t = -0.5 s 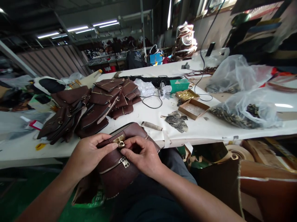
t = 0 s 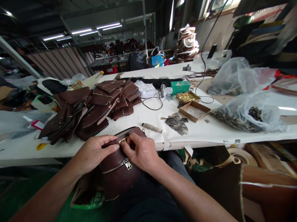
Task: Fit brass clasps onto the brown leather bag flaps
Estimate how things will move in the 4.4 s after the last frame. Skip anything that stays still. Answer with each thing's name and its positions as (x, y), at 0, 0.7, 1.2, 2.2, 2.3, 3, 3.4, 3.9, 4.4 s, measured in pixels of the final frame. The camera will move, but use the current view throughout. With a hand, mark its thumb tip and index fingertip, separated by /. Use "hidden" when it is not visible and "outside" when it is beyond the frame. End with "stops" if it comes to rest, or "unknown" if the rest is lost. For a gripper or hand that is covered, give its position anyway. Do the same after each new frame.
brown leather zip bag: (122, 165) (123, 167) (119, 157) (133, 144) (135, 143) (139, 142) (139, 142) (137, 144) (136, 143)
small metal backing plate: (163, 118) (163, 118) (163, 118) (163, 118) (163, 118) (163, 118) (163, 118) (162, 118) (150, 142)
left hand: (121, 145)/(122, 140) (123, 145)/(124, 142) (120, 145)/(120, 140) (140, 178)/(144, 161) (143, 176)/(148, 158) (150, 161)/(151, 149) (151, 161)/(152, 149) (150, 163)/(151, 148) (148, 160)/(150, 148)
right hand: (123, 143)/(128, 146) (124, 144)/(125, 150) (123, 143)/(128, 144) (140, 149)/(142, 150) (145, 148)/(146, 149) (156, 144)/(157, 150) (159, 143)/(161, 148) (161, 119)/(162, 118) (150, 143)/(150, 139)

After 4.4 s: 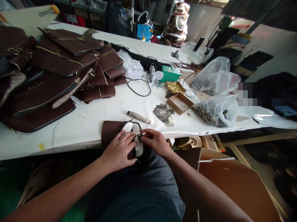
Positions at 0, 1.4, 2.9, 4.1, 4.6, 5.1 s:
brown leather zip bag: (121, 137) (120, 138) (119, 137) (142, 159) (147, 158) (142, 151)
small metal backing plate: (140, 137) (139, 141) (138, 142) (145, 152) (136, 149) (132, 142)
tape-wrapped hand tool: (139, 117) (134, 115) (148, 129) (156, 147) (136, 127) (146, 129)
left hand: (136, 156)/(138, 142) (136, 157)/(139, 142) (136, 159)/(137, 142) (148, 164)/(144, 148) (136, 153)/(136, 158) (136, 144)/(138, 145)
right hand: (141, 138)/(139, 133) (132, 117)/(135, 110) (142, 124)/(144, 129) (152, 157)/(153, 155) (130, 136)/(135, 133) (142, 122)/(143, 134)

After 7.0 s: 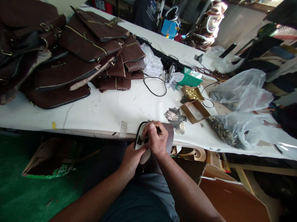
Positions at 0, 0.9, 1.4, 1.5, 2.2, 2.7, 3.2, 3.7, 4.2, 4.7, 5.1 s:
brown leather zip bag: (154, 147) (159, 147) (152, 170) (151, 167) (148, 167) (146, 158) (144, 164) (138, 161) (136, 162) (139, 164) (138, 167)
small metal backing plate: (141, 140) (144, 147) (145, 152) (143, 151) (154, 151) (151, 144) hidden hidden hidden hidden hidden
tape-wrapped hand tool: (154, 132) (146, 132) (140, 113) (147, 103) stops
strip of white tape: hidden hidden hidden hidden (184, 157) (184, 152) (152, 147) (146, 146) (145, 146) (149, 149) (161, 158)
left hand: (150, 143)/(146, 144) (151, 148)/(147, 146) (150, 167)/(144, 153) (147, 164)/(142, 152) (156, 159)/(149, 155) (152, 149)/(152, 138) (151, 151)/(153, 145) (147, 152)/(149, 145) (149, 155)/(148, 147) (153, 154)/(149, 153) (154, 155)/(147, 152)
right hand: (150, 124)/(150, 133) (146, 131)/(145, 139) (158, 126)/(162, 116) (194, 141)/(190, 139) (186, 154)/(182, 157) (186, 154)/(184, 157) (153, 147)/(156, 149) (149, 148)/(151, 150) (150, 148)/(151, 148) (154, 153)/(155, 152) (156, 154)/(156, 154)

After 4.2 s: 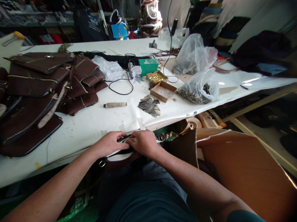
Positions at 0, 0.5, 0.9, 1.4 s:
strip of white tape: (124, 141) (129, 141) (134, 142) (146, 143)
right hand: (129, 139)/(132, 139) (133, 142)/(137, 141) (135, 142)/(137, 142) (152, 150)/(151, 151)

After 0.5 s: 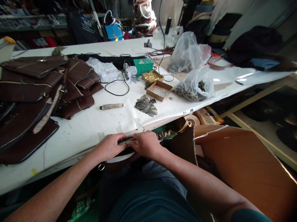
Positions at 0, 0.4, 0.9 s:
strip of white tape: (125, 142) (130, 142) (141, 144)
right hand: (130, 142)/(134, 141) (132, 142)/(134, 143) (146, 150)/(147, 151)

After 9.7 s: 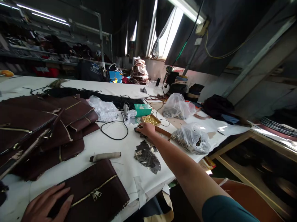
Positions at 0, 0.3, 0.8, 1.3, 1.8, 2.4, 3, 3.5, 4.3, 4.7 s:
brown leather zip bag: hidden (91, 196) (85, 204) (86, 214) stops
brass clasp: hidden hidden (132, 144) outside outside outside outside outside outside outside
right hand: (136, 129)/(139, 126) (143, 127)/(142, 125) (131, 145)/(133, 139) outside outside outside outside outside outside outside

